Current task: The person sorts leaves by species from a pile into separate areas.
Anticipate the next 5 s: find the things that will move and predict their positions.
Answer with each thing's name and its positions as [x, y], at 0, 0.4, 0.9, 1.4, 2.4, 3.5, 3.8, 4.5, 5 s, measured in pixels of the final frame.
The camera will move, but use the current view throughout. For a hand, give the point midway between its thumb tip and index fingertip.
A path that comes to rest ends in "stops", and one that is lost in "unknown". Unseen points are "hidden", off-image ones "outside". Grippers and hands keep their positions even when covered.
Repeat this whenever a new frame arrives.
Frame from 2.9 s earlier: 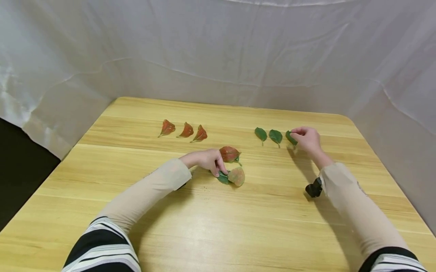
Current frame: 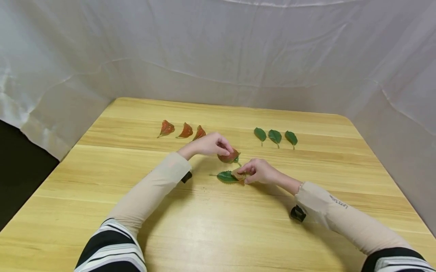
broad red leaf: [229, 156] [228, 155] [228, 155] [228, 157] [228, 139] [220, 136] stops
left hand: [232, 154] [228, 147] [229, 150] [229, 153] [228, 136] [219, 133] stops

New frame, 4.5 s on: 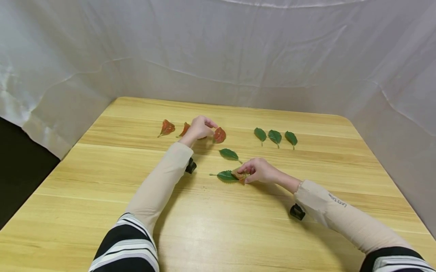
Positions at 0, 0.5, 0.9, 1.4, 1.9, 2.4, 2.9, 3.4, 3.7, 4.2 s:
broad red leaf: [219, 135] [219, 135] [220, 135] [221, 133] [221, 129] [222, 128] [220, 124] [222, 125] [222, 123] [222, 127]
left hand: [217, 131] [217, 132] [218, 137] [220, 135] [220, 128] [219, 125] stops

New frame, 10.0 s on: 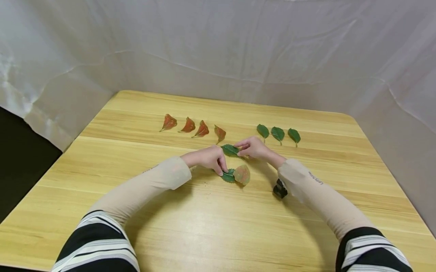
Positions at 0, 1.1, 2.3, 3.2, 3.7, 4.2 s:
rounded green leaf: [230, 150] [234, 149] [256, 141] [291, 131] [305, 131] [308, 139]
right hand: [237, 150] [240, 149] [263, 141] [297, 133] [309, 134] [314, 139]

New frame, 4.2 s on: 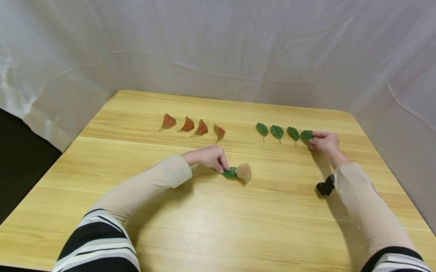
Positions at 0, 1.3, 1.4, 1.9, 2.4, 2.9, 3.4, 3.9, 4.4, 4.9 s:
left hand: [227, 172] [228, 170] [228, 170] [229, 170] [231, 168] [232, 166] stops
right hand: [313, 137] [297, 136] [293, 137] [274, 147] [260, 160] [256, 165] [250, 176] [239, 182] stops

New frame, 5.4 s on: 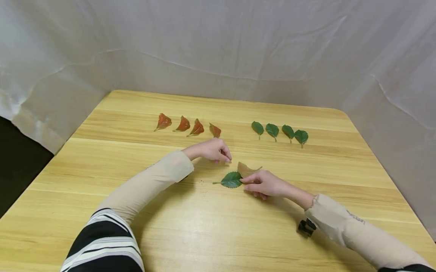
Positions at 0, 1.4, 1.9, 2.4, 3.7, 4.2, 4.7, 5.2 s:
orange-red leaf with tan underside: [245, 169] [246, 171] [243, 164] [241, 144] [212, 133] [197, 131] [181, 127] [163, 127]
left hand: [231, 161] [246, 161] [236, 158] [234, 148] [211, 128] [196, 128] [180, 124] [164, 122]

